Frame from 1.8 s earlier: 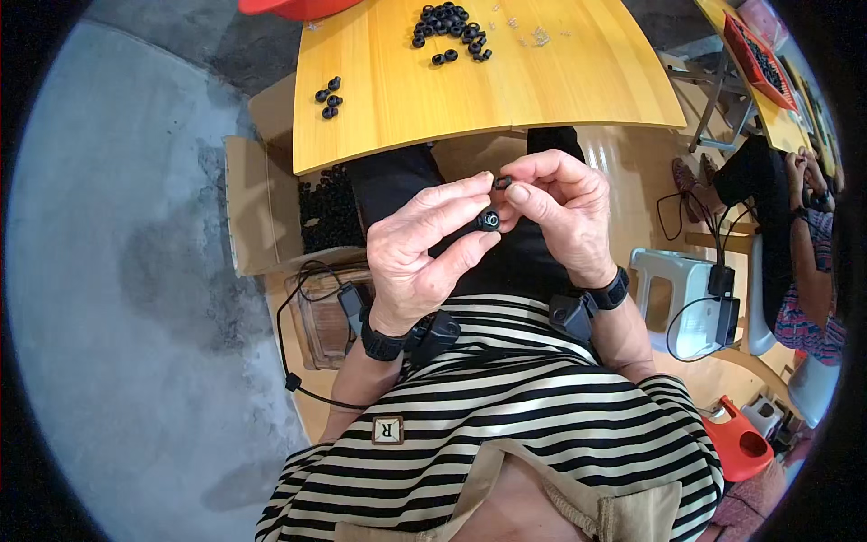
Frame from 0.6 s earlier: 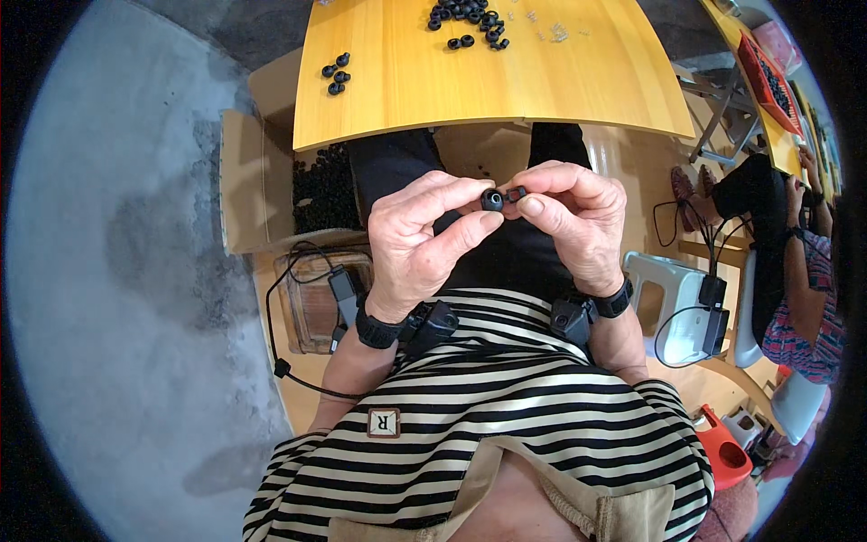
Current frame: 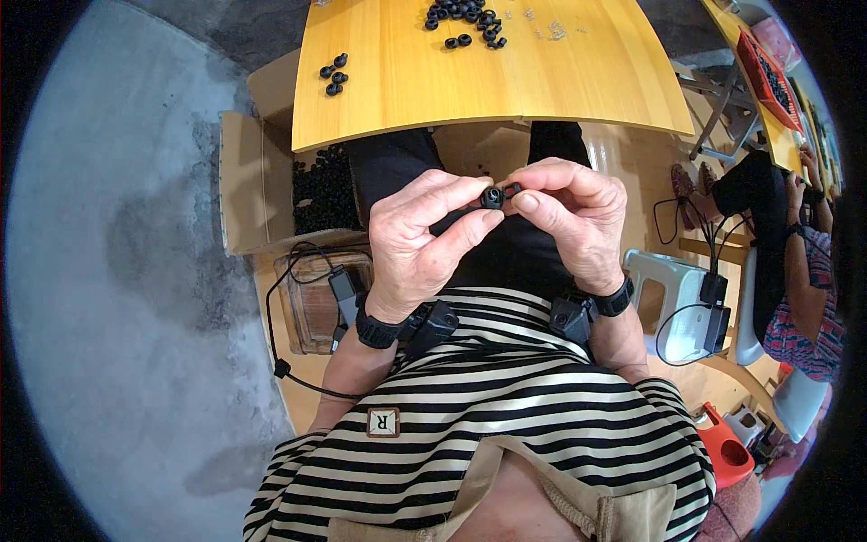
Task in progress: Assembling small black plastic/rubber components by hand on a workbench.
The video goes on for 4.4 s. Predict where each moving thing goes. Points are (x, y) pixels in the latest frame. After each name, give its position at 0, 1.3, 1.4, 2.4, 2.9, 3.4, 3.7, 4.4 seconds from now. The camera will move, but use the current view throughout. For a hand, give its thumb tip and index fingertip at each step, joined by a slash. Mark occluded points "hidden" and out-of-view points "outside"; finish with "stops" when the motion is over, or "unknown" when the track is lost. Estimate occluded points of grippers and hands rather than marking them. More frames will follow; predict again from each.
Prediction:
round black plastic housing: (492, 198) (490, 197) (491, 197) (490, 199) (494, 201) (511, 217) (499, 208) (494, 196)
small black plastic insert: (512, 190) (504, 196) (504, 196) hidden (505, 201) (520, 217) (507, 207) (506, 195)
left hand: (491, 220)/(492, 180) (490, 215)/(489, 177) (490, 216)/(489, 178) (485, 211)/(489, 180) (492, 213)/(497, 180) (512, 232)/(515, 193) (504, 225)/(505, 191) (494, 211)/(492, 176)

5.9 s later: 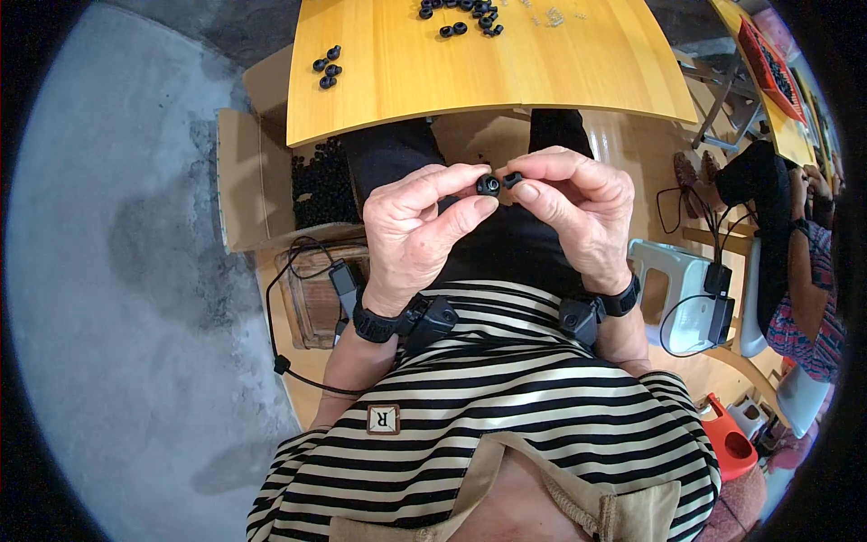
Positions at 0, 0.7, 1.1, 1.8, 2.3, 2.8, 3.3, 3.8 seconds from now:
round black plastic housing: (488, 186) (487, 185) (486, 184) (488, 189) (489, 192) (507, 211) (499, 202) hidden
small black plastic insert: (512, 179) (504, 184) (500, 183) (507, 190) (501, 192) (519, 211) (508, 202) hidden
left hand: (489, 206)/(486, 169) (488, 203)/(487, 168) (487, 201)/(485, 164) (491, 206)/(488, 164) (489, 210)/(491, 174) (505, 231)/(511, 191) (508, 218)/(510, 183) (508, 226)/(514, 202)
right hand: (517, 190)/(514, 167) (511, 198)/(509, 176) (506, 195)/(504, 172) (513, 199)/(508, 179) (507, 203)/(506, 185) (534, 219)/(493, 199) (509, 200)/(515, 202) (513, 210)/(490, 216)

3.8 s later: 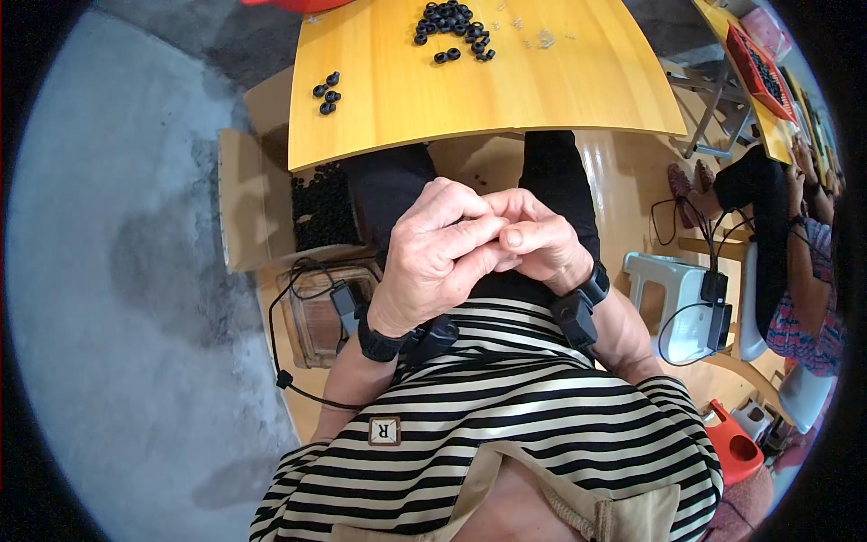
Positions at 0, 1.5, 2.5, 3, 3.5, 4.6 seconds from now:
round black plastic housing: (440, 57) (440, 57) (440, 57) (440, 57) (440, 57) (451, 136)
left hand: (502, 247)/(506, 225) (500, 257)/(502, 238) (503, 251)/(509, 221) (481, 230)/(484, 201) (319, 133)/(308, 119) (439, 171)/(425, 134)
right hand: (505, 232)/(484, 238) (504, 242)/(467, 236) (493, 235)/(491, 237) (488, 203)/(485, 232) (478, 146)/(481, 163) (462, 132)/(460, 140)

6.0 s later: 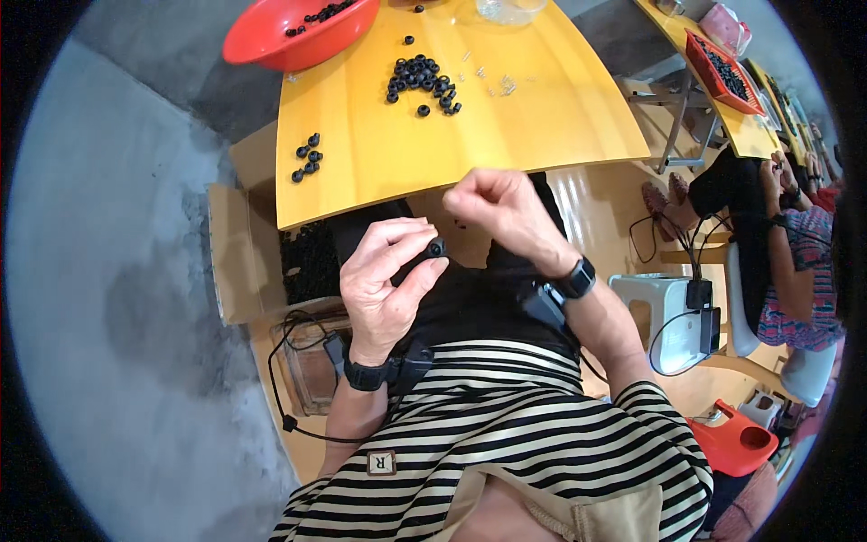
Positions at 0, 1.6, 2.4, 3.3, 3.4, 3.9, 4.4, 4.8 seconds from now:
round black plastic housing: (435, 248) (449, 253) (453, 263) (449, 254) (456, 253) (452, 247) (429, 243) (431, 246)
tiny metal spring: hidden (456, 252) (457, 262) (458, 253) (458, 252) (445, 246) (432, 241) (436, 244)
left hand: (441, 264)/(434, 234) (448, 266)/(444, 238) (458, 275)/(449, 249) (459, 263)/(455, 239) (459, 263)/(455, 239) (450, 259)/(446, 233) (433, 255)/(426, 231) (436, 260)/(430, 235)
right hand: (455, 194)/(461, 206) (466, 254)/(466, 245) (475, 225)/(464, 259) (455, 237)/(461, 260) (463, 229)/(461, 256) (459, 233)/(460, 255) (437, 187)/(445, 206) (471, 106)/(463, 99)

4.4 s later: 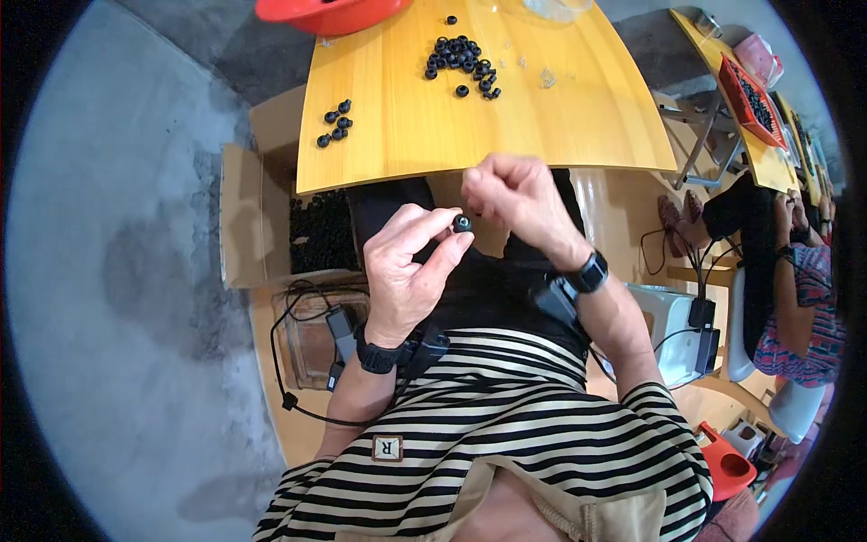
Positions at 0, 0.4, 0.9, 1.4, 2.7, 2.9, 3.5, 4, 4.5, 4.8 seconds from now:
round black plastic housing: (462, 224) (464, 227) (470, 227) (492, 255) (489, 247) stops
small black plastic insert: (496, 92) (497, 93) (511, 105) (512, 221) (513, 242) (509, 242) (500, 244) (494, 244) stops
tiny metal spring: (463, 222) (467, 226) (471, 227) (494, 255) (491, 247) (492, 245) hidden hidden hidden hidden
left hand: (462, 237)/(458, 211) (464, 242)/(462, 216) (472, 245)/(471, 216) (488, 272)/(493, 236) (486, 269)/(484, 235) (487, 265)/(484, 233) (486, 264)/(482, 233) (481, 259)/(481, 227) stops
right hand: (472, 169)/(476, 189) (509, 94)/(502, 86) (515, 110)/(516, 109) (524, 215)/(514, 208) (512, 254)/(514, 233) (509, 254)/(513, 232) (502, 254)/(506, 235) (497, 256)/(500, 237) (502, 251)/(500, 236) (500, 249)/(500, 238)

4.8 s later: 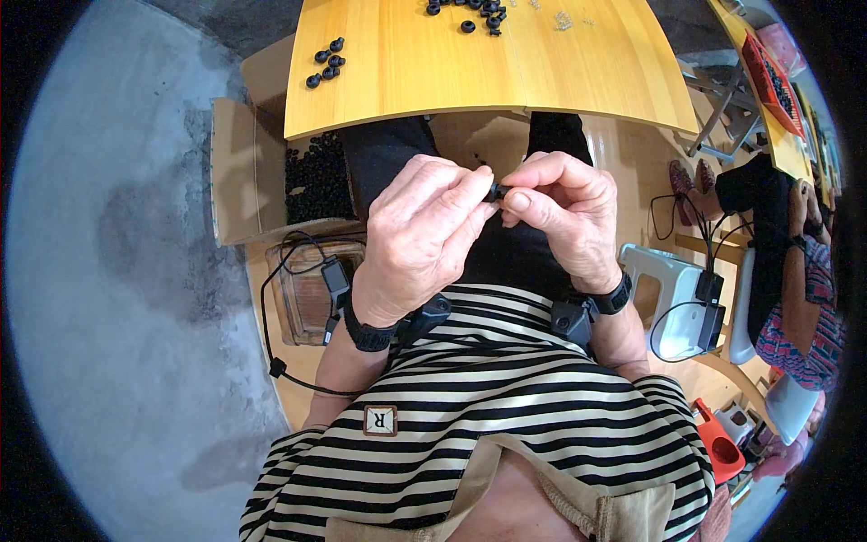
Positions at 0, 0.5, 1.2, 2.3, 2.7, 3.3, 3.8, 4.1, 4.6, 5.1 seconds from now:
round black plastic housing: (490, 192) (497, 195) (501, 189) hidden hidden (327, 105) (321, 85) stops
small black plastic insert: (501, 191) (506, 195) (508, 190) hidden hidden (335, 103) hidden hidden hidden hidden
round black plastic housing: (467, 26) (467, 26) (467, 26) (467, 26) (467, 26) (467, 26) (467, 26) (467, 26) (479, 76) (494, 161)
left hand: (487, 207)/(493, 173) (492, 211)/(497, 175) (504, 203)/(506, 169) (510, 223)/(514, 191) (498, 206)/(502, 179) (333, 113)/(322, 99) (333, 91)/(305, 69) (357, 108)/(333, 88) (421, 128)/(406, 103) (487, 179)/(488, 142)
right hand: (509, 196)/(509, 183) (510, 192)/(501, 179) (508, 180)/(519, 198) (507, 214)/(498, 200) (505, 184)/(502, 195) (503, 130)/(494, 153) (499, 88)/(499, 102) (480, 37)/(480, 20) (474, 46)/(480, 53) (507, 148)/(508, 161)

